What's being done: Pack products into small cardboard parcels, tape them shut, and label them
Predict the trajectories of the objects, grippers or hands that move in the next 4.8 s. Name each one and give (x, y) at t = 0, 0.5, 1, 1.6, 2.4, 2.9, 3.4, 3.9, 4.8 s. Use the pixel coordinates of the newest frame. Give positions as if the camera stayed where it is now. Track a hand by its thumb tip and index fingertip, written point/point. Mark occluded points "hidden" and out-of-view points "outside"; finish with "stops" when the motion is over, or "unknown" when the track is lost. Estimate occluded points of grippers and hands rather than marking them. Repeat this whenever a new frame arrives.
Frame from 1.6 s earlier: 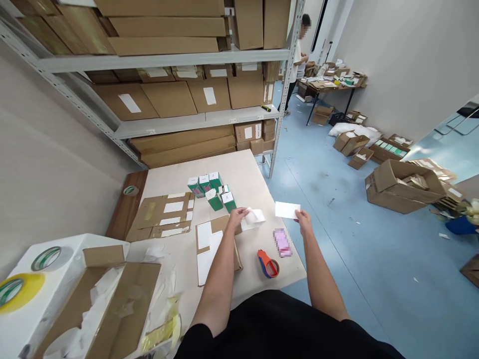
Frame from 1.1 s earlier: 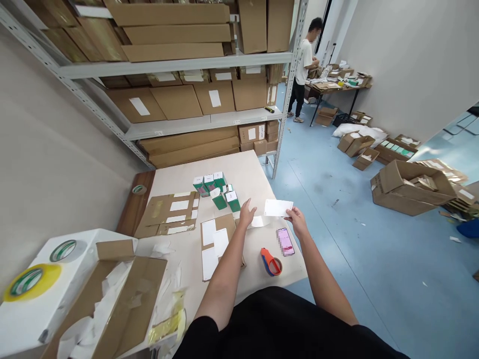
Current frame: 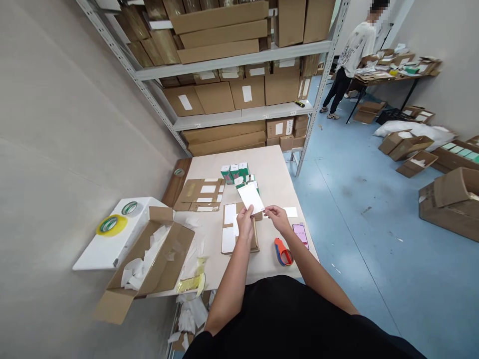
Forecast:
white shipping label: (251, 198) (251, 198) (256, 204) (262, 206) (220, 240) (97, 347) outside outside (220, 235)
left hand: (252, 205)/(253, 205) (253, 205)/(253, 205) (259, 208)/(250, 201) (251, 211)/(261, 213) (209, 245)/(215, 247) outside/(101, 356) outside outside (212, 248)/(211, 251)
right hand: (264, 210)/(264, 210) (265, 210)/(265, 212) (265, 210)/(266, 212) (264, 215)/(264, 216) (229, 237)/(233, 236) (159, 312)/(170, 306) outside outside (223, 242)/(228, 247)

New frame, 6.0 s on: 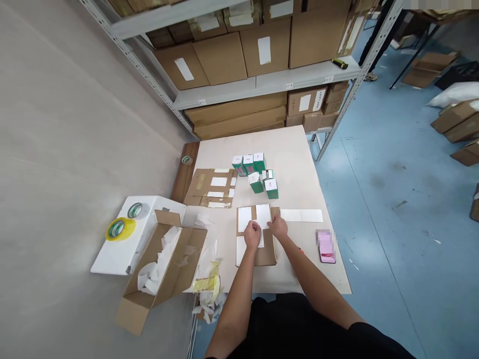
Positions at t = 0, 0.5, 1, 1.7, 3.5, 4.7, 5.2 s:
white shipping label: (259, 232) (257, 233) (255, 248) (254, 250) hidden hidden hidden
taped cardboard parcel: (256, 235) (256, 235) (256, 248) (256, 247) (206, 318) outside outside
left hand: (257, 227)/(258, 226) (256, 232)/(252, 223) (257, 252)/(249, 240) (251, 259)/(245, 245) outside unknown
right hand: (269, 223)/(273, 221) (269, 222)/(273, 222) (266, 235)/(265, 232) (273, 254)/(273, 241) outside/(206, 358) outside outside

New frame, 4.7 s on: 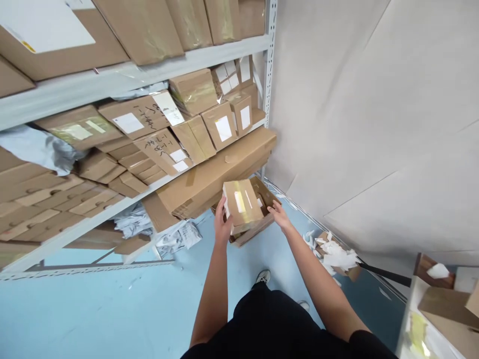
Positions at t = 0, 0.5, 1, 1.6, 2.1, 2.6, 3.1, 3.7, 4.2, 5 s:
taped cardboard parcel: (242, 204) (260, 211) (260, 211) hidden hidden hidden hidden hidden hidden hidden
left hand: (234, 212)/(225, 198) (272, 207)/(270, 197) (388, 260)/(384, 244) outside outside outside outside outside unknown
right hand: (267, 207)/(269, 199) (308, 229)/(305, 224) (409, 308)/(404, 299) outside outside outside outside outside outside outside

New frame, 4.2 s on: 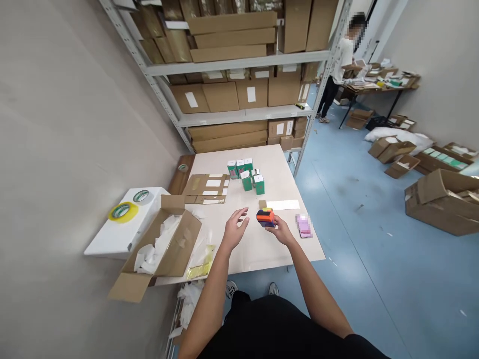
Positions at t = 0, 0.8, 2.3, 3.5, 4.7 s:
orange and blue tape dispenser: (266, 217) (230, 219) (124, 239) (116, 236) (116, 236)
left hand: (248, 218)/(249, 208) (201, 201)/(207, 202) (50, 289)/(34, 284) (237, 194)/(238, 187) (253, 196)/(252, 186)
right hand: (266, 228)/(266, 219) (227, 229)/(227, 219) (121, 247)/(114, 240) (255, 189)/(256, 182) (258, 198)/(254, 187)

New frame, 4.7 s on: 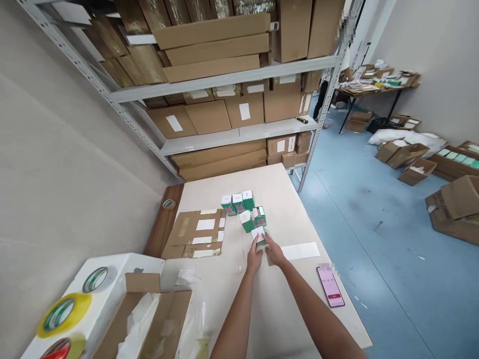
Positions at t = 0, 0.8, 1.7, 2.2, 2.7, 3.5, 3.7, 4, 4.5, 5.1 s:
green and white product box: (260, 238) (241, 313) (244, 320) (242, 324) (242, 329) (238, 333) (235, 333) (236, 336) outside outside
pale green tumbler: hidden hidden hidden hidden hidden (245, 312) (242, 311) (242, 315) (210, 332) outside
left hand: (262, 251)/(258, 235) (243, 337)/(243, 302) (251, 326)/(246, 297) unknown
right hand: (268, 251)/(261, 234) (256, 334)/(248, 301) (260, 334)/(254, 303) (253, 341)/(250, 308) (248, 315)/(254, 304) (246, 317)/(251, 310) (243, 321)/(250, 304) (239, 321)/(248, 303) (211, 323)/(222, 286) outside/(215, 291)

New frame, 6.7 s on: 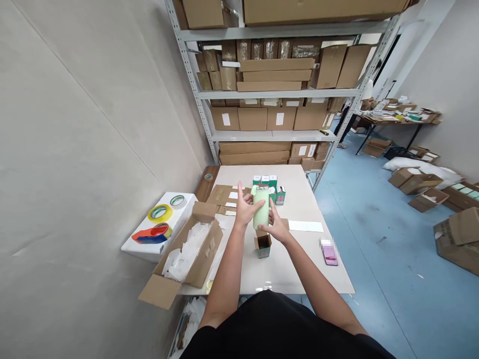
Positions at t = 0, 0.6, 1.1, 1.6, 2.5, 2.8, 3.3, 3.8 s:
green and white product box: (263, 246) (263, 246) (264, 246) (263, 244) (264, 246) (265, 245) (264, 245) (254, 233)
pale green tumbler: (260, 208) (262, 210) (261, 228) (263, 241) hidden hidden hidden hidden
left hand: (264, 200)/(238, 182) (263, 204)/(255, 189) (261, 227)/(258, 212) (264, 247)/(266, 237) (261, 248)/(263, 238) (262, 249)/(264, 241) (262, 255)/(265, 241) (251, 240)/(253, 227)
right hand: (256, 226)/(271, 197) (260, 227)/(272, 200) (272, 244)/(268, 236) (270, 248)/(266, 237) (272, 250)/(273, 243) (271, 249)/(270, 243) (270, 260)/(267, 246) (259, 243)/(256, 231)

